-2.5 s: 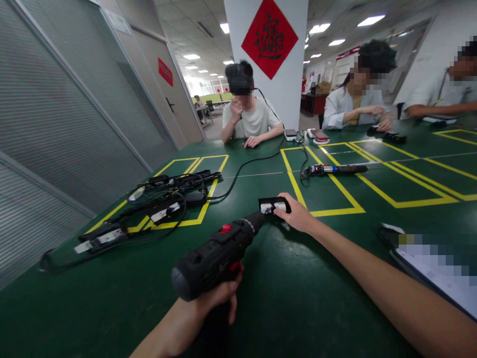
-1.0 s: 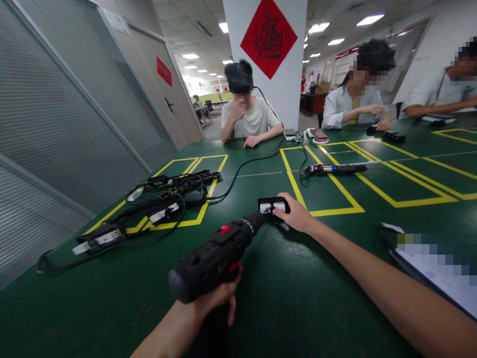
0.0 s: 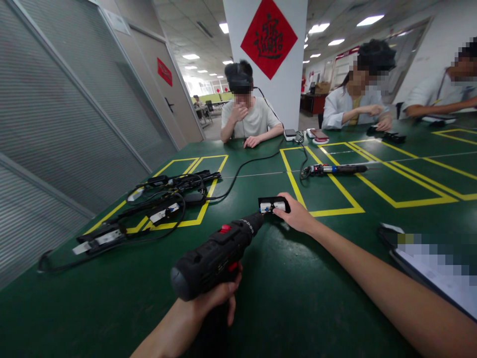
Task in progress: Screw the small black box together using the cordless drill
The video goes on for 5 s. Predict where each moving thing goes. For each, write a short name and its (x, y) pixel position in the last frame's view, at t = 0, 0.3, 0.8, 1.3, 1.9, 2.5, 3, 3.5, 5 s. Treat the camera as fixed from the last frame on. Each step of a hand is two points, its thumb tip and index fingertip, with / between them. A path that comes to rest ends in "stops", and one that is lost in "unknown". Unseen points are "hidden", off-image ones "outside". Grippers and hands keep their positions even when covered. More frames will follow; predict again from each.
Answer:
black and red cordless drill: (216, 257) (216, 259) (219, 260) (220, 265) (222, 261) (219, 266) stops
left hand: (234, 281)/(241, 270) (234, 284)/(241, 271) (235, 285)/(242, 279) (236, 290)/(243, 282) (237, 287)/(243, 282) (237, 290)/(242, 279) (237, 291)/(243, 279) (237, 290)/(244, 274) (238, 290)/(243, 284)

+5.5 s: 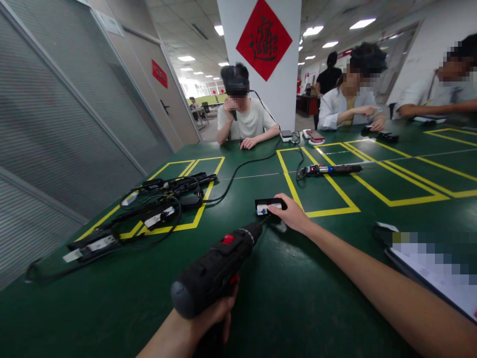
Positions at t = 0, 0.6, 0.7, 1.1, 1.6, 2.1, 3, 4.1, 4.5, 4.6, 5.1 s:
left hand: (233, 297)/(236, 283) (237, 303)/(239, 289) (236, 303)/(239, 292) (235, 308)/(238, 293) (236, 302)/(236, 288) (233, 306)/(236, 289) (234, 306)/(236, 290) (235, 300)/(237, 285) (234, 298)/(236, 288) (233, 298)/(236, 286) (234, 299)/(237, 283)

